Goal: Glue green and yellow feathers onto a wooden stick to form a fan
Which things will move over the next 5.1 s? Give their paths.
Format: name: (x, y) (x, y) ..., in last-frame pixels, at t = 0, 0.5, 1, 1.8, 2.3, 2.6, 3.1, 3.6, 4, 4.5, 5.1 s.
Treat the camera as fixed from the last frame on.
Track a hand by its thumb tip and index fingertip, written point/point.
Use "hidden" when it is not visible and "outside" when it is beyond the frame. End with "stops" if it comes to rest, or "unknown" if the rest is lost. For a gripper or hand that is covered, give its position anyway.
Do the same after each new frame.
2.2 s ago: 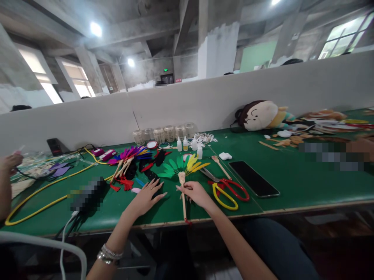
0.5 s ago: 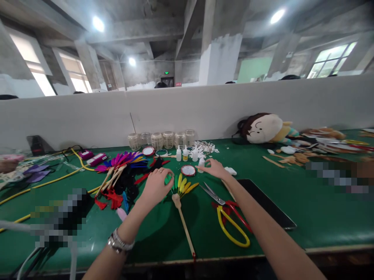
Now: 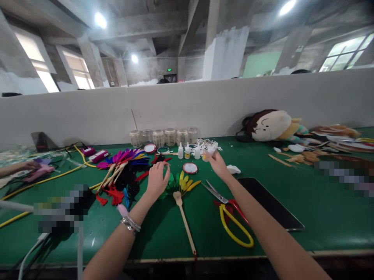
small glue bottle with yellow label: (209, 152) (185, 180) (184, 179) (181, 180) (180, 181) (180, 180) (179, 181) (179, 180) (179, 181) (180, 176) (181, 178)
left hand: (168, 168)/(169, 166) (162, 164)/(162, 160) (183, 185)/(183, 182) (185, 192)/(187, 181) (184, 191)/(185, 179) (184, 191)/(185, 178) (184, 190)/(183, 178) (183, 190)/(183, 179) (183, 190)/(182, 179) (181, 184)/(176, 182) (182, 189)/(184, 169)
right hand: (205, 153)/(204, 150) (182, 178)/(186, 179) (176, 176)/(181, 171) (174, 183)/(188, 187) (173, 184)/(186, 186) (173, 183)/(186, 186) (173, 183)/(186, 187) (173, 182)/(185, 188) (172, 182)/(184, 188) (172, 178)/(186, 182) (174, 181)/(184, 184)

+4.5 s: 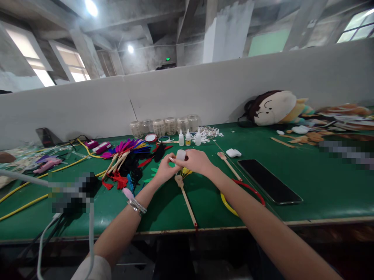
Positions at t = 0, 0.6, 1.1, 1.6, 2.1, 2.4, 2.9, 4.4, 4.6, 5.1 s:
left hand: (182, 165)/(177, 164) (183, 167)/(184, 151) (183, 163)/(185, 161) (183, 163)/(182, 164) (183, 164)/(185, 158) (184, 164)/(186, 159) (184, 164)/(186, 159) (159, 145)/(168, 149) stops

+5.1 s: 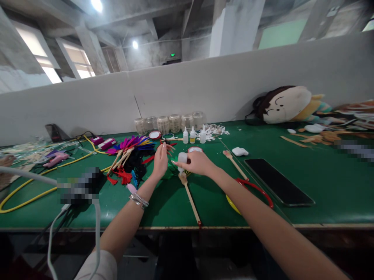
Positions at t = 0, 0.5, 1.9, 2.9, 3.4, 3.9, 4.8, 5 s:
left hand: (166, 143)/(172, 148) (167, 150)/(167, 161) (191, 195)/(189, 197) stops

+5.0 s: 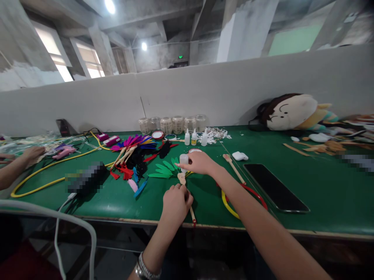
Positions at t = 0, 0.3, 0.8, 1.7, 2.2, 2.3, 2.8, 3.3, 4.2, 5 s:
small glue bottle with yellow label: (184, 161) (184, 160) (183, 161) (187, 155) (220, 123) (220, 124) (225, 133) (212, 138) (213, 144) (214, 142)
right hand: (177, 165)/(191, 166) (177, 164)/(191, 165) (177, 164)/(192, 166) (181, 157)/(194, 161) (211, 125)/(210, 116) (221, 122)/(217, 117) (218, 134)/(229, 128) (210, 137)/(212, 138) (209, 146)/(214, 143) (195, 148)/(198, 150)

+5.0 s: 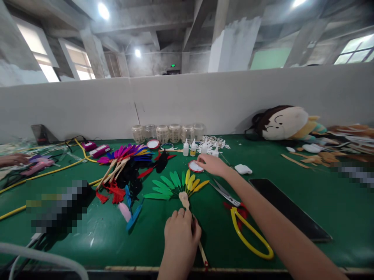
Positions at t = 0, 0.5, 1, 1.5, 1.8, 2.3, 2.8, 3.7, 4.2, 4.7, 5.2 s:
right hand: (196, 162)/(199, 164) (193, 166)/(194, 167) (196, 166)/(193, 166) (196, 167)/(194, 166) (197, 167)/(192, 167) (195, 161)/(195, 164) (203, 165)/(207, 170) (207, 167)/(209, 170) (199, 165)/(202, 167) stops

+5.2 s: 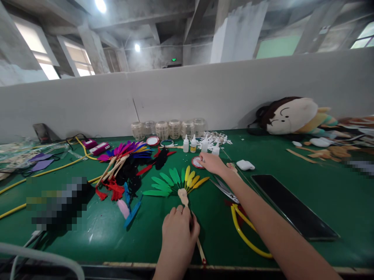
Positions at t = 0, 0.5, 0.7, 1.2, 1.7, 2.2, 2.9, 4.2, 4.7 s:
right hand: (199, 159)/(202, 161) (195, 162)/(196, 165) (194, 162)/(197, 164) (198, 164)/(196, 164) (196, 162)/(198, 165) (197, 158)/(202, 162) (199, 152)/(203, 160) (182, 189)/(190, 193) (177, 184)/(188, 187)

